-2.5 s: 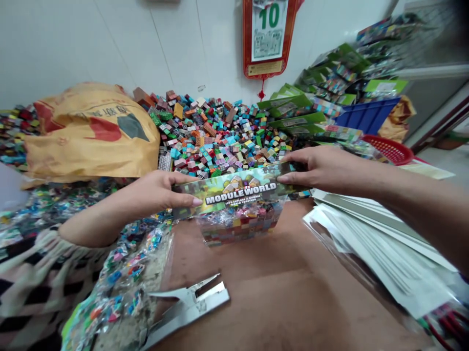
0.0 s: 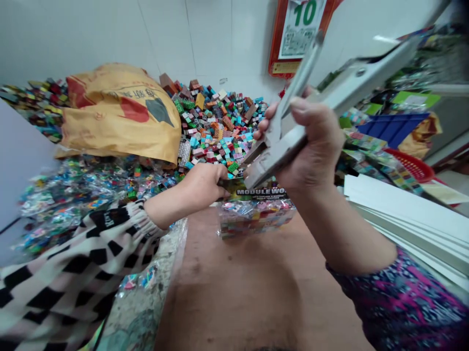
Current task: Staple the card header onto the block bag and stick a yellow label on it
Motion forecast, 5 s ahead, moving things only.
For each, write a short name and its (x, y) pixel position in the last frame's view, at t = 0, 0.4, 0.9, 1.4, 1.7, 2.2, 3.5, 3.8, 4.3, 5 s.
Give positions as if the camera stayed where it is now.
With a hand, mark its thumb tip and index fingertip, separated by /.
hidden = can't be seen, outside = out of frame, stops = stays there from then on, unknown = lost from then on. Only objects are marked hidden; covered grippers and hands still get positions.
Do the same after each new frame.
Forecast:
green Module World header card: (265, 190) (288, 185) (284, 186) (282, 188) (285, 186) (260, 184) (266, 184) (267, 183) (266, 184) (301, 183)
silver plier stapler: (322, 107) (254, 143) (244, 144) (241, 138) (244, 143) (375, 103) (303, 136) (300, 134) (305, 134) outside
clear bag of colorful blocks: (256, 214) (250, 217) (249, 217) (249, 217) (250, 219) (260, 213) (262, 214) (261, 215) (260, 214) (272, 213)
left hand: (225, 193)/(222, 190) (225, 194)/(223, 188) (223, 204)/(229, 180) (231, 205)/(228, 197) (227, 204)/(229, 193) (247, 191)/(240, 176) (263, 195)/(265, 173) (277, 205)/(270, 178) (275, 197)/(257, 190) (310, 193)/(294, 178)
right hand: (292, 103)/(288, 100) (229, 135)/(239, 134) (217, 146)/(230, 140) (222, 151)/(230, 143) (222, 149)/(234, 146) (369, 74)/(370, 73) (269, 132)/(279, 139) (265, 136)/(279, 135) (271, 138)/(281, 126) outside

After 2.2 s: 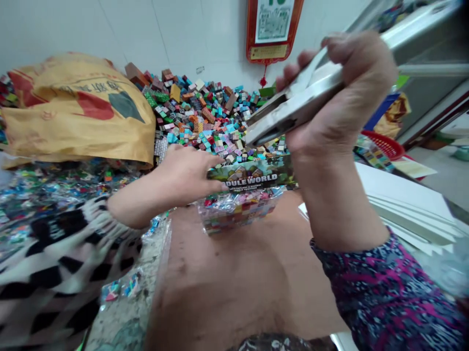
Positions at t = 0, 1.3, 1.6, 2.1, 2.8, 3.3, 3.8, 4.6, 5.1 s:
green Module World header card: (238, 178) (244, 178) (245, 177) (244, 177) (279, 173) (280, 171) (281, 169) (275, 171) (276, 171)
silver plier stapler: (333, 83) (268, 124) (266, 122) (272, 122) (442, 96) (448, 115) (444, 135) (284, 277) (292, 275)
clear bag of colorful blocks: (239, 208) (241, 209) (240, 209) (239, 209) (249, 207) (252, 205) (251, 205) (249, 205) (256, 203)
left hand: (225, 187)/(217, 171) (241, 189)/(243, 166) (255, 198)/(248, 171) (254, 190)/(236, 184) (287, 182)/(273, 169) (291, 172)/(275, 171) (292, 170)/(277, 172) (286, 162)/(270, 169) (290, 159)/(271, 168)
right hand: (326, 51)/(326, 49) (235, 122)/(248, 129) (233, 127)/(248, 124) (241, 129)/(250, 115) outside (445, 92)/(431, 81) (421, 129)/(405, 110) (263, 312)/(258, 257) (266, 274)/(260, 241)

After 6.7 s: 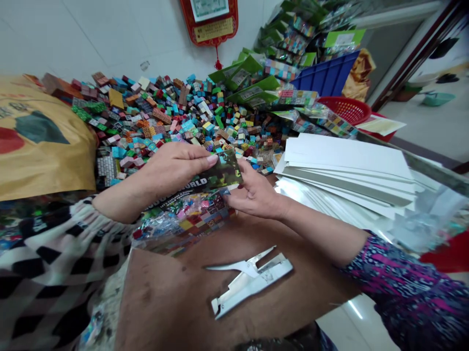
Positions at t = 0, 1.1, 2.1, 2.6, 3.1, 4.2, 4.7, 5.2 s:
green Module World header card: (194, 184) (192, 184) (208, 173) (207, 170) (205, 173) (204, 172) (211, 175) (210, 175)
silver plier stapler: (251, 282) (251, 282) (251, 282) (251, 282) (251, 282) (251, 282) (239, 291) (241, 281)
right hand: (227, 197)/(216, 181) (226, 194)/(217, 193) (216, 203)/(215, 186) (214, 200)/(219, 193) (215, 188)/(213, 177) (218, 185)/(219, 176) (240, 293)/(232, 262) (251, 304)/(222, 255)

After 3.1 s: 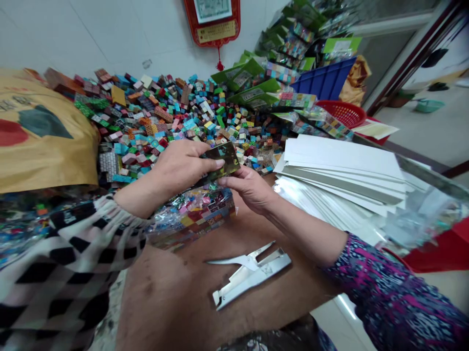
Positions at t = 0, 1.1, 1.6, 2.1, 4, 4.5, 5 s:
green Module World header card: (210, 168) (209, 167) (218, 169) (219, 169) (216, 168) (214, 162) (219, 164)
silver plier stapler: (251, 275) (251, 275) (240, 282) (242, 272) (192, 109) (203, 98) (218, 114)
right hand: (220, 183)/(217, 172) (222, 179)/(223, 171) (241, 284)/(234, 255) (252, 294)/(224, 248) (143, 91)/(173, 98) (166, 99)/(190, 96) (183, 88)/(197, 95)

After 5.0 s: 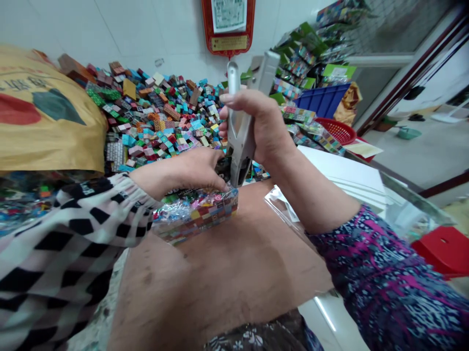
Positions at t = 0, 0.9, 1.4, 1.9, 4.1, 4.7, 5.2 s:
green Module World header card: (228, 163) (238, 166) (192, 182) stops
silver plier stapler: (246, 119) (286, 230) outside hidden hidden hidden hidden
right hand: (223, 95)/(228, 101) (271, 238)/(247, 174) outside/(30, 319) outside (304, 216)/(303, 218) (298, 218)/(290, 222) (292, 217)/(292, 220)

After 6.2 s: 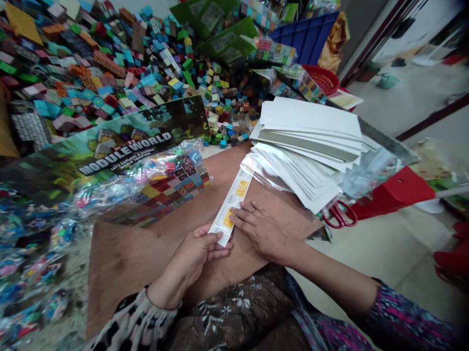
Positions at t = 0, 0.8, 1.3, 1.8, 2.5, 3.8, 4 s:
left hand: (224, 235)/(227, 229) (232, 245)/(232, 233) (225, 245)/(222, 249) (228, 250)/(226, 253) (229, 256)/(233, 270) (228, 259)/(229, 280) (228, 258)/(230, 280)
right hand: (246, 231)/(228, 220) (235, 235)/(229, 223) (230, 241)/(222, 231) (231, 250)/(228, 247) (234, 255)/(236, 262) (236, 262)/(235, 269) (236, 262)/(238, 272)

